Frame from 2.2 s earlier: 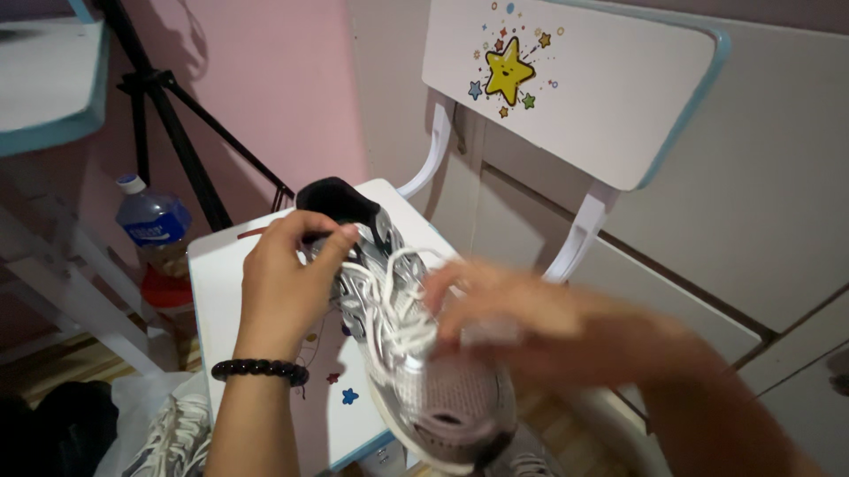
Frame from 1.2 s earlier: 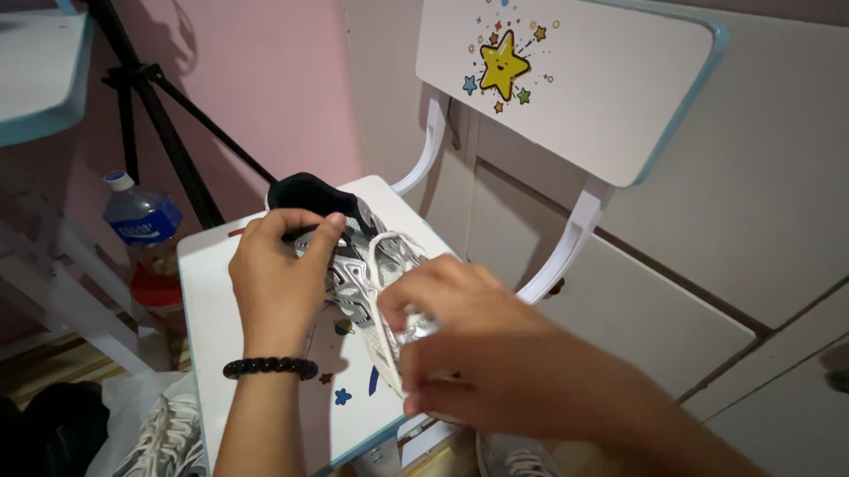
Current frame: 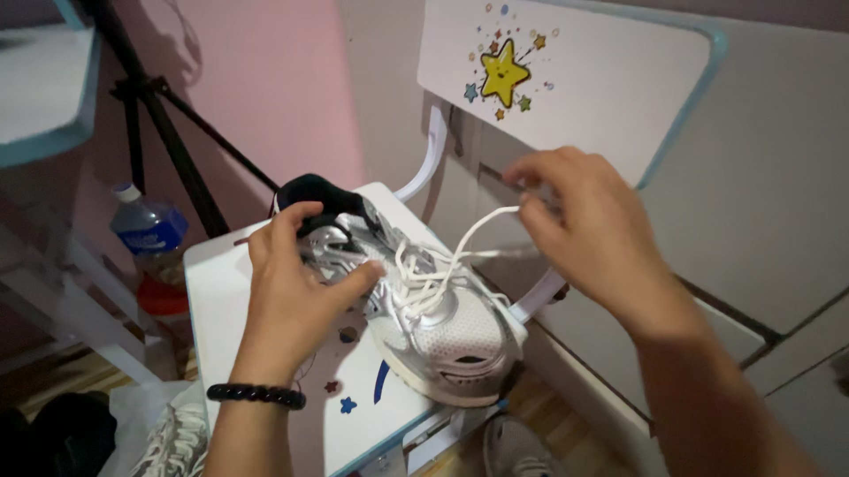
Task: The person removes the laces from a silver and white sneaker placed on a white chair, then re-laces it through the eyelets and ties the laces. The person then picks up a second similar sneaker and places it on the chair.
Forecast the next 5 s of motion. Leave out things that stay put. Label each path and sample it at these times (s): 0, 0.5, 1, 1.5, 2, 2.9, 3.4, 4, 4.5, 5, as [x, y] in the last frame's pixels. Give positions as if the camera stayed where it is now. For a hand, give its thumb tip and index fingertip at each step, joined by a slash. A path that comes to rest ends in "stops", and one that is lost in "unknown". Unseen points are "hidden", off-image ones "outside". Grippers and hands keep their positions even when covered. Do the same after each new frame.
silver and white sneaker: [405, 291] [395, 300] [377, 299] [373, 301] [373, 301] [377, 303] [375, 303] [371, 308] [371, 307] [383, 309]
white shoelace: [438, 268] [399, 284] [380, 279] [364, 280] [360, 269] [417, 265] [381, 295] [374, 316] [372, 324] [398, 293]
left hand: [376, 274]/[315, 214] [356, 261]/[320, 244] [343, 268]/[349, 260] [258, 199]/[286, 214] [263, 222]/[273, 203] [363, 288]/[349, 283] [358, 273]/[359, 273] [352, 257]/[363, 271] [352, 262]/[369, 267] [365, 274]/[366, 261]
right hand: [527, 202]/[510, 184] [421, 280]/[412, 237] [412, 267]/[419, 264] [445, 254]/[452, 243] [433, 229]/[425, 204] [486, 240]/[517, 174] [388, 254]/[380, 243] [383, 291]/[380, 284] [389, 308]/[388, 298] [440, 274]/[445, 264]

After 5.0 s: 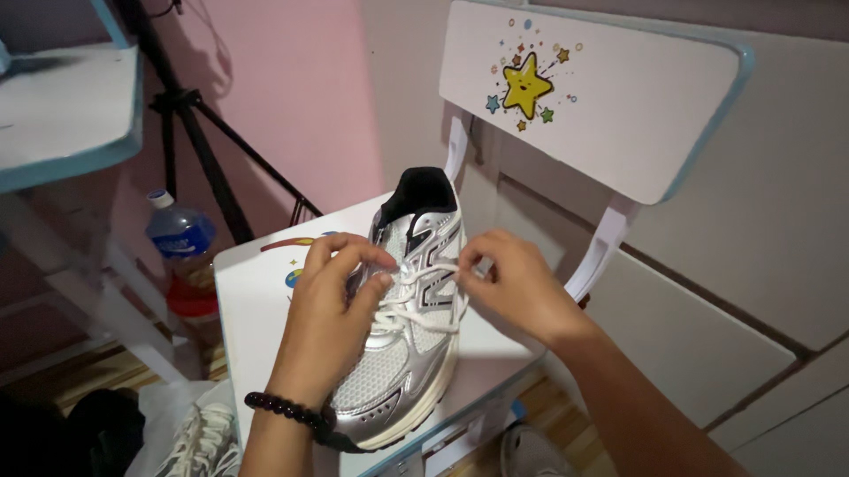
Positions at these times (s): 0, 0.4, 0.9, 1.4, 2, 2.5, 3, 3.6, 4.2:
white shoelace: [417, 297] [448, 280] [394, 280] [389, 314] [398, 303] [390, 298] [388, 303] [398, 292] [413, 282]
left hand: [385, 279]/[386, 265] [398, 293]/[418, 278] [330, 239]/[321, 198] [367, 253]/[345, 211] [384, 280]/[335, 219] [413, 330]/[343, 223] [418, 341]/[352, 230] [414, 337]/[356, 229] [411, 335]/[341, 225]
right hand: [458, 279]/[463, 269] [518, 200]/[537, 194] [442, 251]/[432, 235] [411, 363]/[398, 342] [519, 352]/[514, 339] [427, 307]/[410, 284] [412, 306]/[415, 297] [419, 294]/[407, 271] [463, 261]/[448, 234]

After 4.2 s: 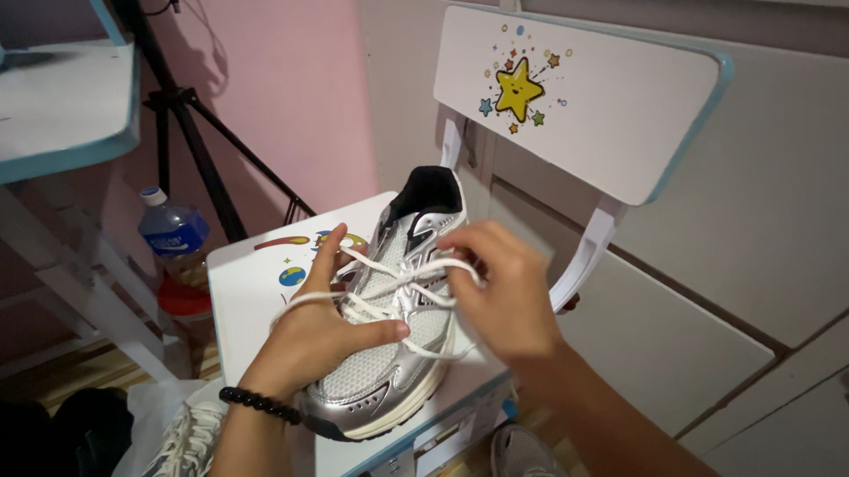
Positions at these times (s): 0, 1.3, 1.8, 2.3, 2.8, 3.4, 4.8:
white shoelace: [405, 285] [396, 312] [410, 320] [408, 321] [401, 317] [404, 313] [394, 313]
left hand: [403, 337]/[335, 228] [405, 337]/[365, 232] [399, 339]/[371, 235] [401, 331]/[376, 235] [400, 334]/[395, 251] [399, 337]/[396, 257] [348, 299]/[347, 284]
right hand: [454, 264]/[440, 237] [409, 298]/[429, 303] [428, 303]/[452, 328] [439, 358]/[468, 363] [410, 299]/[440, 312] [421, 308]/[438, 322] [438, 258]/[433, 244]

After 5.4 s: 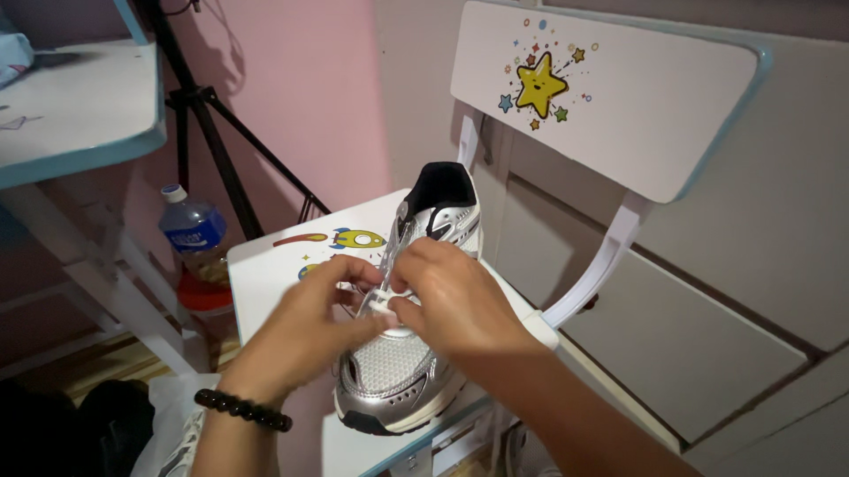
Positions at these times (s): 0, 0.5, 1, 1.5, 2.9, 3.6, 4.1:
white shoelace: [385, 302] [384, 306] [383, 312] [429, 302] [425, 257] [406, 308] [428, 259]
left hand: [393, 324]/[380, 283] [427, 348]/[378, 252] [431, 346]/[382, 252] [401, 308]/[387, 295] [436, 311]/[406, 298] [425, 321]/[399, 308] [428, 277]/[421, 292]
right hand: [398, 306]/[405, 293] [396, 306]/[393, 301] [383, 307]/[399, 308] [460, 312]/[466, 297] [443, 239]/[440, 218] [420, 287]/[412, 277] [437, 275]/[424, 266]

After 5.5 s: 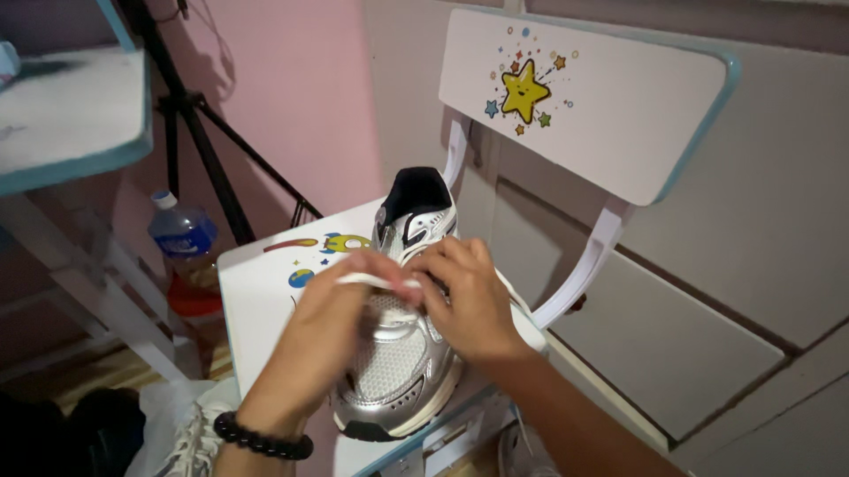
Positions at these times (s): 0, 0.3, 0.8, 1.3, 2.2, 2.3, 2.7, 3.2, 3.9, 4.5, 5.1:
silver and white sneaker: [401, 307] [399, 308] [407, 307] [407, 307] [407, 307] [407, 307] [407, 307] [407, 307] [418, 307] [397, 310] [401, 302]
white shoelace: [387, 291] [390, 292] [403, 268] [421, 255] [396, 253] [378, 256] [450, 313] [438, 266] [478, 253] [364, 317] [414, 278]
left hand: [367, 272]/[407, 287] [358, 259]/[383, 234] [431, 291]/[398, 226] [387, 227]/[383, 225] [411, 246]/[412, 248] [406, 249]/[407, 248] [444, 295]/[423, 258] [399, 266]/[406, 255] [440, 290]/[438, 278] [349, 239]/[333, 258] [344, 270]/[349, 253]
right hand: [418, 283]/[412, 268] [418, 284]/[409, 272] [436, 278]/[421, 271] [444, 280]/[418, 251] [438, 257]/[430, 232] [419, 289]/[416, 264] [431, 254]/[422, 248] [422, 272]/[411, 244] [553, 141]/[540, 139] [402, 301]/[389, 266] [509, 201]/[521, 172]

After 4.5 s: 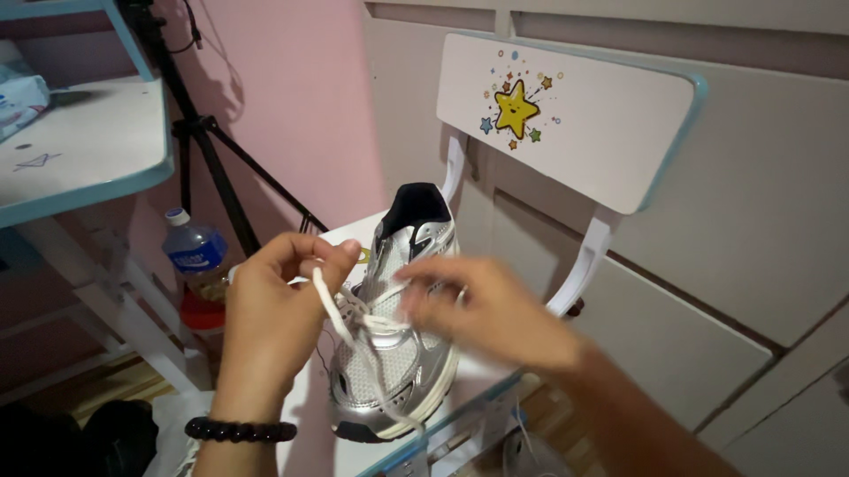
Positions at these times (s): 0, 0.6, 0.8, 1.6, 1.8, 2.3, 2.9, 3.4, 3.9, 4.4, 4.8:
silver and white sneaker: [399, 315] [403, 309] [399, 311] [399, 318] [399, 319] [406, 316] [420, 313] [415, 310] [416, 307] stops
white shoelace: [369, 322] [415, 286] [385, 308] [389, 329] [398, 317] [414, 328] [430, 305] [421, 303] [437, 305] [439, 299] [430, 304]
left hand: [355, 251]/[340, 268] [350, 279]/[354, 264] [361, 275]/[377, 268] [361, 279]/[374, 281] [371, 281]/[374, 281] [380, 281]/[393, 276] [392, 272]/[401, 281] [403, 276]/[385, 255] [396, 270]/[382, 252] [407, 269]/[383, 263] [404, 269]/[387, 266]
right hand: [404, 306]/[392, 275] [502, 212]/[513, 186] [407, 285]/[402, 277] [377, 315]/[389, 330] [390, 278]/[387, 305] [402, 307]/[409, 310] [466, 255]/[458, 278] [403, 321]/[403, 280] [460, 252]/[449, 258] [465, 288]/[434, 261] [429, 305]/[435, 293]

